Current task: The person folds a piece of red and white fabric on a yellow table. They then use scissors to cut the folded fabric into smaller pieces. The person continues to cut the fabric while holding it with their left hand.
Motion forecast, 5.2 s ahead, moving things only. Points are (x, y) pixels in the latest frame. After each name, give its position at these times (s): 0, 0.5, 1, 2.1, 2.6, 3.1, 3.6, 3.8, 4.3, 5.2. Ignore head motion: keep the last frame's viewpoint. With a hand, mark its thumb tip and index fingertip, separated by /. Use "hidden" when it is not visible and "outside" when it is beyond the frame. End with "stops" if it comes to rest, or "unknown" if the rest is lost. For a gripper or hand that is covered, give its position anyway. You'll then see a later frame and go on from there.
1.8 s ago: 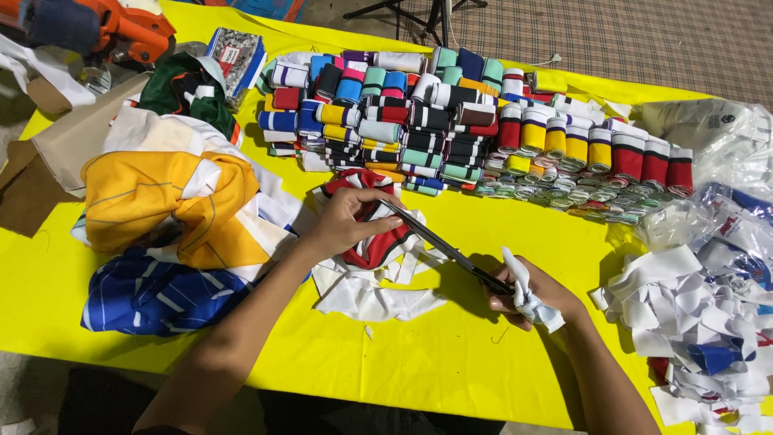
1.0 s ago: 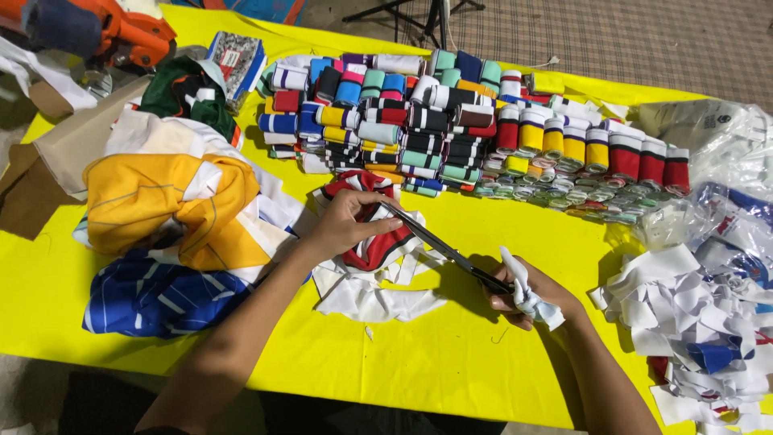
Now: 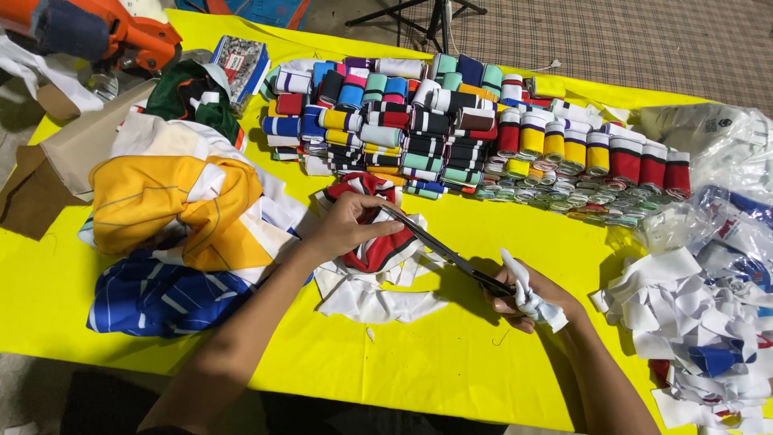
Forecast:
large black scissors with cloth-wrapped handle: (460, 263) (459, 263) (461, 258) (432, 216) stops
red and white fabric with black stripe: (376, 237) (376, 235) (373, 227) (390, 245) stops
left hand: (394, 233)/(397, 218) (394, 232)/(398, 218) (387, 218)/(390, 201) (416, 249)/(415, 232) (419, 245)/(423, 230) (419, 249)/(430, 245) (418, 250)/(426, 243) (420, 250)/(428, 249) (422, 253)/(433, 244) (423, 255)/(432, 243)
right hand: (485, 305)/(514, 318) (483, 304)/(514, 317) (492, 297)/(496, 295) (423, 273)/(434, 265) (427, 269)/(437, 266) (425, 272)/(435, 267) (426, 271)/(438, 269) (429, 270)/(441, 269) (427, 271)/(439, 269) (422, 274)/(434, 263)

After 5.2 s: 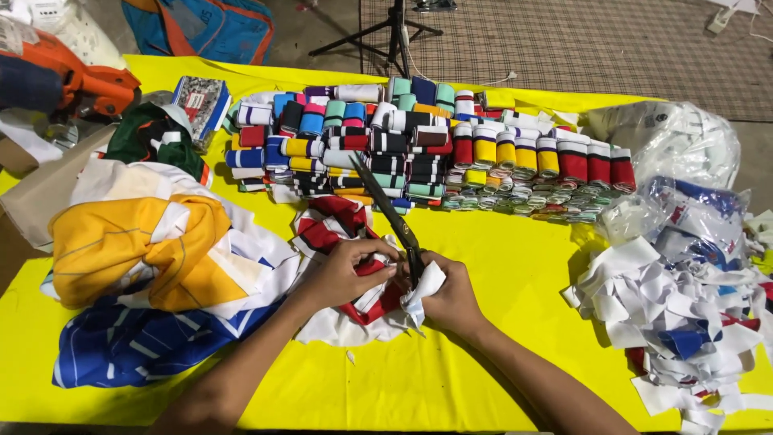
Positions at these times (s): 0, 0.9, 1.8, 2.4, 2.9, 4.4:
large black scissors with cloth-wrapped handle: (402, 231) (411, 229) (429, 227) (455, 225) (440, 231) (435, 229)
red and white fabric with black stripe: (364, 267) (369, 271) (380, 271) (365, 248) (367, 244) (371, 237)
left hand: (394, 273)/(402, 260) (397, 296)/(380, 262) (400, 284)/(405, 273) (317, 261)/(343, 224) (369, 302)/(357, 251) (397, 267)/(392, 242)
right hand: (395, 291)/(406, 279) (403, 288)/(412, 276) (414, 297)/(431, 285) (431, 280)/(439, 271) (422, 294)/(434, 284) (420, 296)/(432, 277)

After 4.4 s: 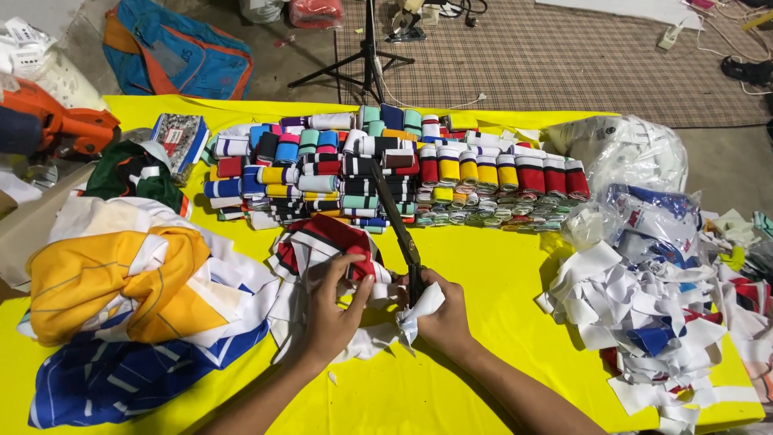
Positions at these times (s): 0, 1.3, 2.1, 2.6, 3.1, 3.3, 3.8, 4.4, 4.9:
large black scissors with cloth-wrapped handle: (406, 243) (418, 235) (417, 233) (414, 238) (412, 236) (410, 237) (409, 238) (408, 239) (422, 237)
left hand: (370, 282)/(364, 258) (363, 270)/(361, 242) (365, 277)/(353, 235) (372, 281)/(377, 275) (373, 281)/(381, 268) (373, 283)/(380, 266) (376, 284)/(377, 272) (379, 286)/(378, 271) (369, 280)/(365, 254)
right hand: (394, 308)/(405, 289) (392, 294)/(405, 273) (395, 297)/(406, 276) (395, 300)/(405, 284) (397, 301)/(405, 284) (397, 303)/(405, 285) (395, 304)/(404, 286) (391, 304)/(400, 283) (403, 291)/(415, 292)

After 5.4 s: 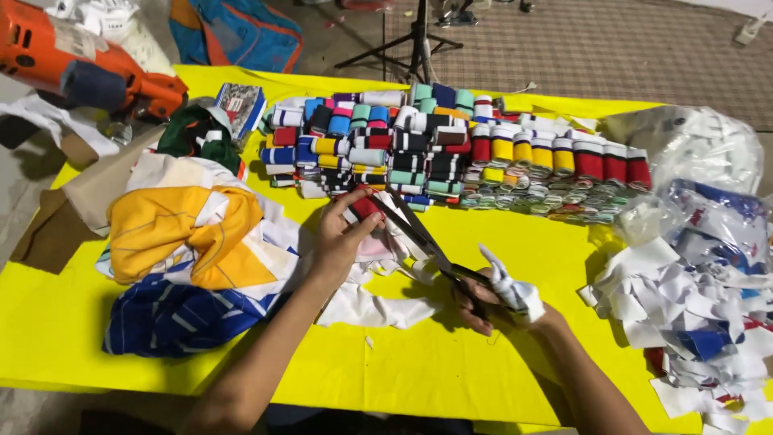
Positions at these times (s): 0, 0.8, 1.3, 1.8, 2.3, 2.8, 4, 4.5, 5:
red and white fabric with black stripe: (366, 216) (359, 205) (352, 201) (362, 207) stops
left hand: (380, 216)/(370, 191) (371, 206)/(356, 179) (361, 201)/(346, 175) (377, 214)/(364, 179) (383, 224)/(374, 184) (382, 222)/(367, 177) (385, 228)/(370, 178) (387, 231)/(369, 177) (382, 227)/(369, 179)
right hand: (469, 292)/(477, 255) (466, 292)/(467, 258) (475, 297)/(475, 271) (455, 298)/(455, 281) (454, 301)/(456, 292) (447, 307)/(453, 306) (444, 308)/(458, 325) (448, 304)/(456, 322) (450, 317)/(454, 318)

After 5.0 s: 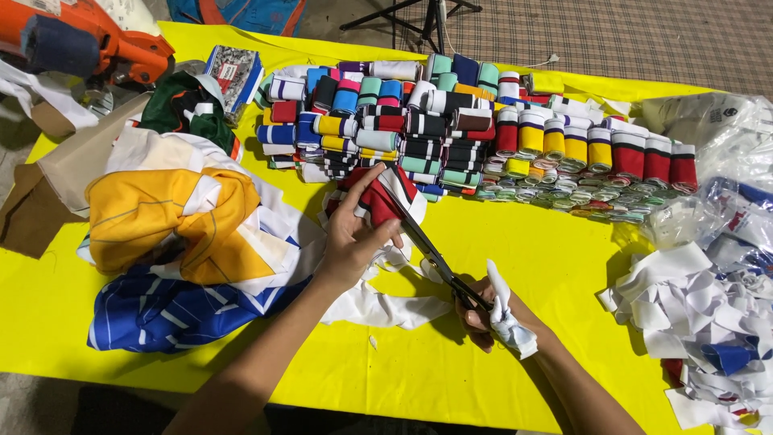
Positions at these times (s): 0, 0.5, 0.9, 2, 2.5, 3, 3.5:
right hand: (463, 321)/(466, 322) (457, 321)/(468, 328) (453, 324)/(461, 331) (462, 297)/(464, 320) (488, 269)/(461, 321) (479, 268)/(460, 317) (473, 277)/(462, 321)

